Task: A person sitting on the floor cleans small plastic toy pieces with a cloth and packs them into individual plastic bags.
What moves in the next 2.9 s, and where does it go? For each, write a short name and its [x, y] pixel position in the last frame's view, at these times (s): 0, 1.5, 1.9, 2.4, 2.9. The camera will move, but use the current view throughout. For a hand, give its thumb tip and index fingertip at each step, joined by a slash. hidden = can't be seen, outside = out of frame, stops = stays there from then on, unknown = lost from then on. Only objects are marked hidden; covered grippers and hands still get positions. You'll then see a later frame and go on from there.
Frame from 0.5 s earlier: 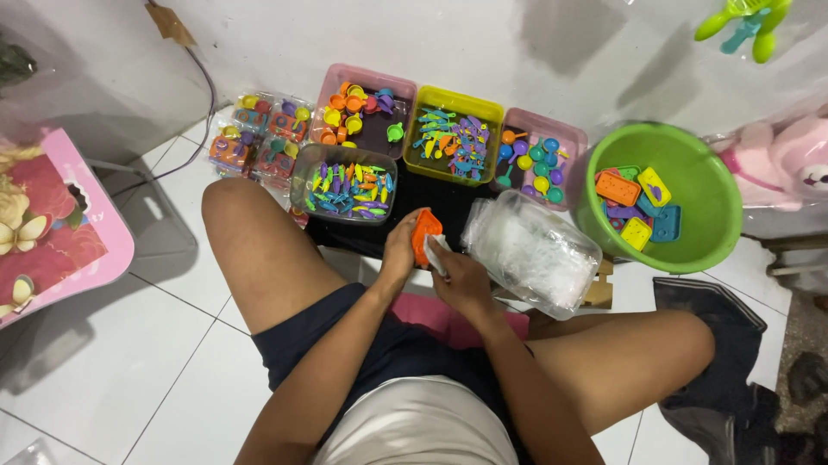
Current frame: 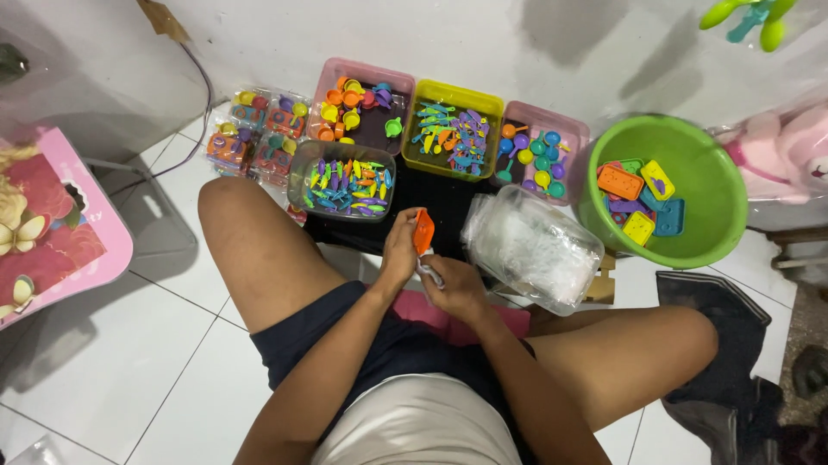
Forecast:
left hand: [413, 222]/[425, 209] [433, 217]/[430, 194] [425, 214]/[432, 202] [409, 209]/[424, 198] [413, 211]/[421, 198]
right hand: [424, 276]/[420, 265] [434, 266]/[435, 256] [436, 262]/[439, 255] [427, 271]/[419, 252] [443, 249]/[447, 247]

